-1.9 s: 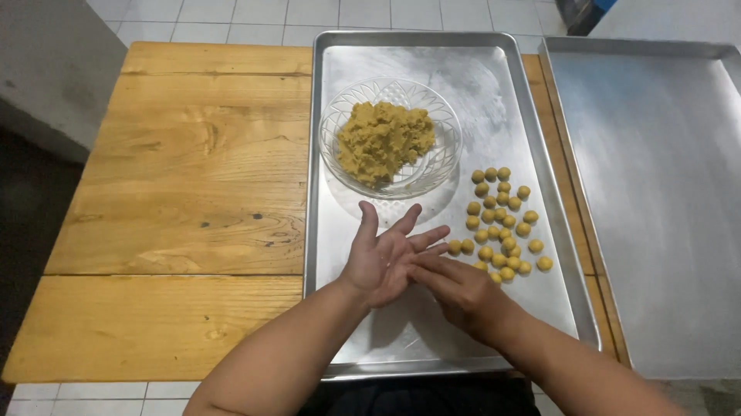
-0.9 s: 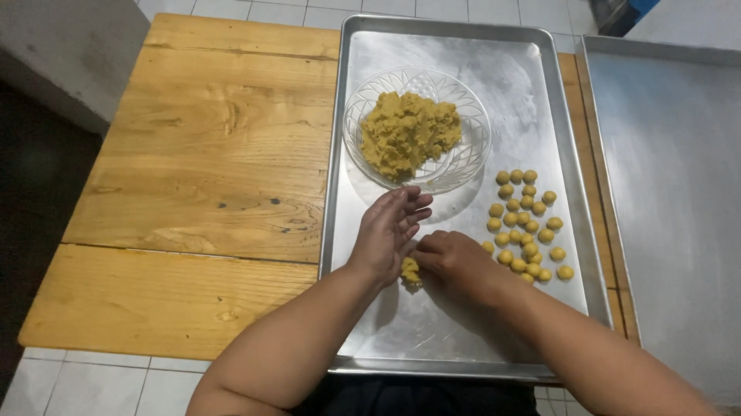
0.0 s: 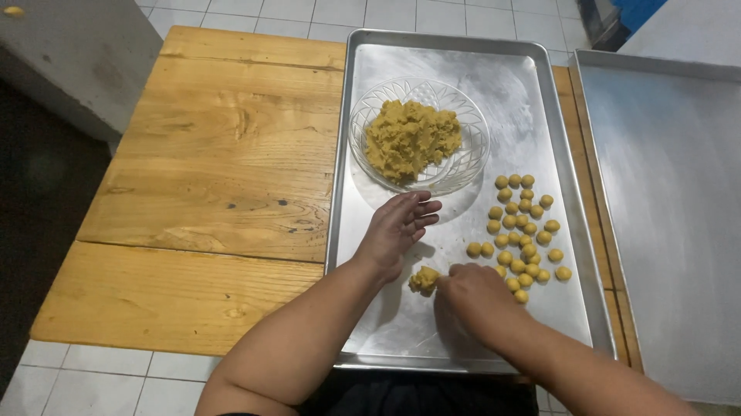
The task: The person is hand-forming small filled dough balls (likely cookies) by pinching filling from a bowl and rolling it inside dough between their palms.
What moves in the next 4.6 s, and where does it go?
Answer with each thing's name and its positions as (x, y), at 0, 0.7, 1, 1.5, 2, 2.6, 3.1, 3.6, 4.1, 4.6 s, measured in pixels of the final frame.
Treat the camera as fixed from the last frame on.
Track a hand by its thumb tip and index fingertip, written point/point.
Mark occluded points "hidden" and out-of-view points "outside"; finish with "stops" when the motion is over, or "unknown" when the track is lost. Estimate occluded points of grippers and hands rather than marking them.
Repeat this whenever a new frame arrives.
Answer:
yellow dough ball: hidden (424, 256) hidden hidden hidden hidden hidden (423, 260) (414, 249) (405, 239)
left hand: (414, 194)/(429, 195) (397, 194)/(455, 212) (384, 187)/(458, 198) (391, 221)/(461, 197) (390, 236)/(459, 208) (399, 214)/(449, 204) (385, 208)/(454, 203) (379, 196)/(459, 204) (412, 199)/(444, 211) (380, 182)/(435, 187)
right hand: (452, 296)/(452, 297) (446, 236)/(424, 195) (404, 284)/(414, 201) (414, 263)/(449, 184) (406, 274)/(448, 184) (402, 319)/(423, 231) (407, 301)/(430, 211) (431, 259)/(429, 231) (419, 252)/(414, 253) (421, 283)/(422, 284)

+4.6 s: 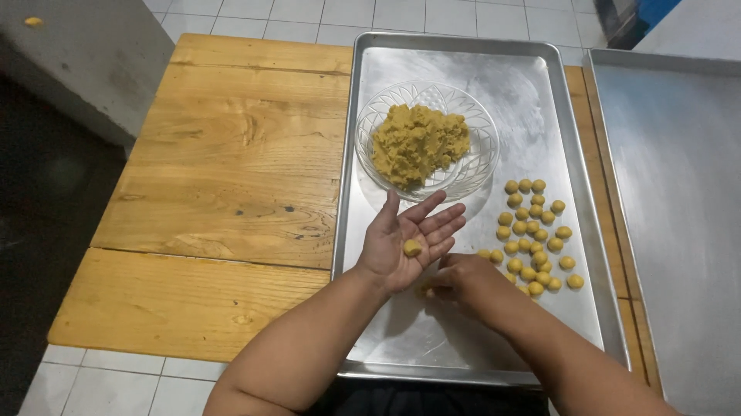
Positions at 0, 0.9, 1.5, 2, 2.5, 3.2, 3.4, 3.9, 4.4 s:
yellow dough ball: (412, 247) (425, 266) (435, 281) hidden hidden hidden hidden hidden (530, 290)
left hand: (387, 189)/(443, 194) (388, 302)/(452, 216) (396, 251)/(461, 201) (397, 215)/(471, 208) (405, 215)/(470, 218) (397, 202)/(450, 219) (397, 201)/(455, 216) (403, 198)/(443, 203) (417, 202)/(440, 205)
right hand: (429, 292)/(430, 293) (405, 329)/(437, 229) (416, 305)/(452, 220) (425, 284)/(468, 201) (436, 272)/(474, 186) (445, 291)/(420, 272) (457, 288)/(444, 275) (496, 303)/(495, 272) (442, 296)/(433, 287)

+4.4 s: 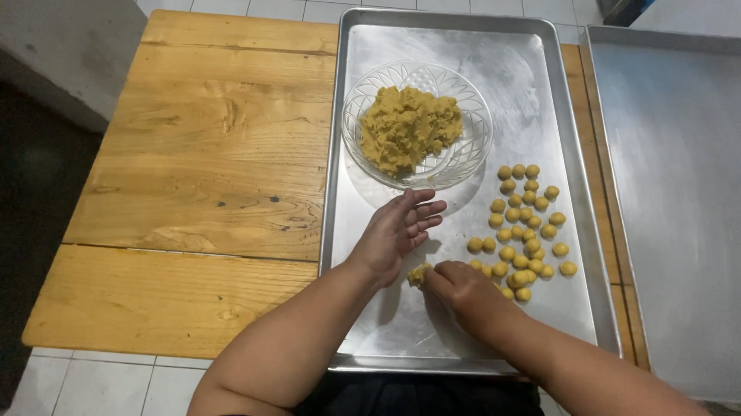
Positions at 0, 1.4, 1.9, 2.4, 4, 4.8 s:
left hand: (407, 189)/(431, 191) (404, 195)/(449, 205) (423, 204)/(433, 181) (386, 186)/(451, 190) (376, 200)/(455, 210) (388, 200)/(463, 197)
right hand: (433, 284)/(424, 275) (425, 255)/(413, 244) (437, 265)/(436, 260) (440, 287)/(432, 275) (397, 307)/(418, 210) (392, 326)/(407, 233)

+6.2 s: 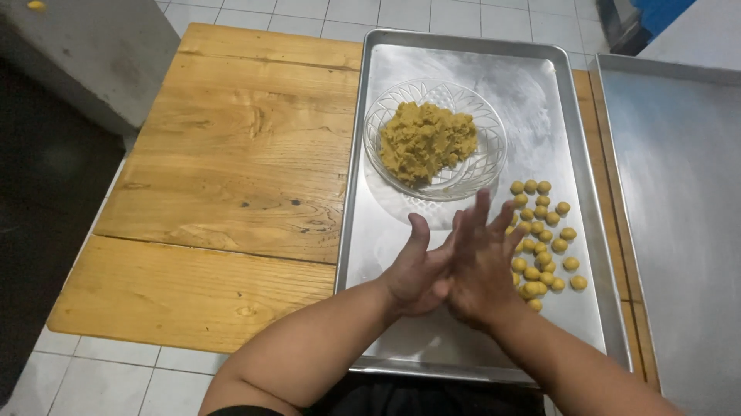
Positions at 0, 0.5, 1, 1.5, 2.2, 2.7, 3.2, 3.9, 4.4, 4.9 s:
yellow dough ball: hidden hidden hidden hidden hidden (451, 291) (424, 261) hidden hidden hidden
left hand: (400, 214)/(488, 214) (408, 203)/(498, 225) (400, 203)/(456, 218) (415, 198)/(454, 207) (436, 206)/(455, 212) (438, 207)/(454, 212) (422, 203)/(466, 216) (406, 225)/(479, 209) (409, 236)/(475, 217) (405, 204)/(492, 231)
right hand: (429, 301)/(461, 210) (422, 287)/(456, 203) (440, 281)/(424, 244) (496, 275)/(498, 269) (440, 288)/(440, 284) (448, 304)/(457, 297) (448, 280)/(424, 259) (417, 270)/(447, 192) (408, 275)/(461, 191) (421, 291)/(437, 195)

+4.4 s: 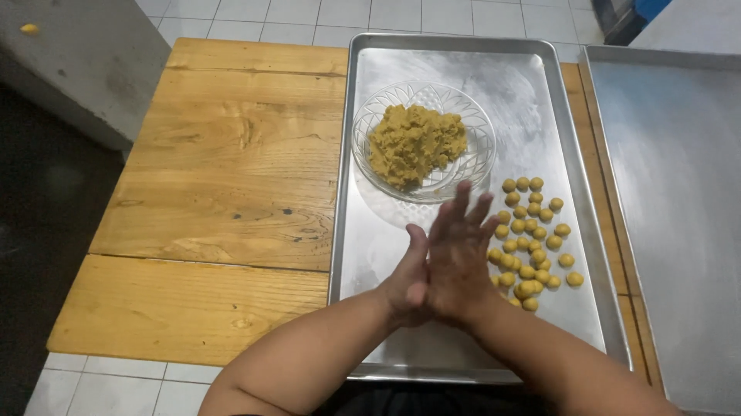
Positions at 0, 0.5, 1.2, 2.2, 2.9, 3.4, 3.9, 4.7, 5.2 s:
yellow dough ball: hidden hidden hidden (418, 257) hidden hidden hidden hidden (434, 275)
left hand: (400, 244)/(467, 221) (395, 210)/(485, 235) (409, 212)/(459, 228) (370, 204)/(439, 201) (381, 254)/(440, 183) (383, 204)/(468, 216) (389, 221)/(450, 216) (391, 278)/(423, 218) (385, 205)/(440, 214)
right hand: (401, 282)/(451, 195) (414, 299)/(428, 201) (425, 266)/(414, 266) (434, 269)/(441, 248) (387, 346)/(398, 247) (398, 329)/(418, 241) (416, 313)/(431, 224) (452, 268)/(445, 200) (444, 291)/(425, 276)

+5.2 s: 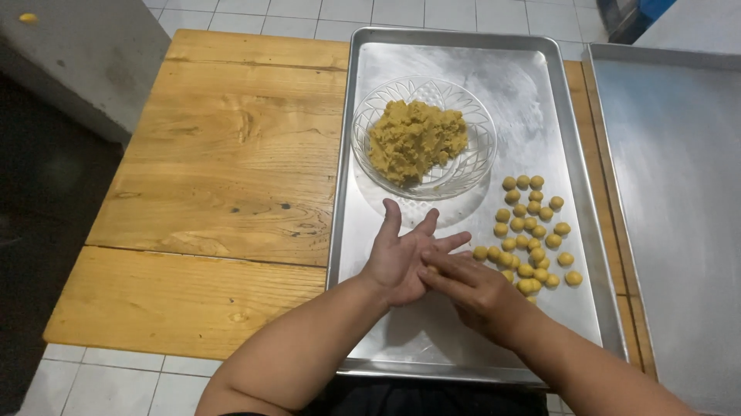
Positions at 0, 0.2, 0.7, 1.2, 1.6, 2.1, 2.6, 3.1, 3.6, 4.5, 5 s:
yellow dough ball: (431, 270) (433, 265) (437, 253) (437, 253) (437, 253) (437, 253) (437, 258) (420, 258) hidden hidden hidden
left hand: (383, 200)/(438, 210) (382, 196)/(436, 206) (382, 190)/(410, 186) (392, 194)/(413, 193) (397, 194)/(417, 194) (403, 198)/(420, 196) (406, 200)/(421, 195) (403, 207)/(455, 214) (381, 239)/(444, 203) (410, 209)/(488, 218) (408, 216)/(464, 213)
right hand: (441, 287)/(422, 271) (448, 266)/(439, 258) (455, 281)/(444, 270) (430, 291)/(428, 281) (434, 293)/(433, 290) (443, 262)/(440, 257) (437, 265)/(437, 248) (416, 260)/(431, 230) (418, 261)/(446, 181) (409, 298)/(452, 192) (389, 332)/(419, 228)

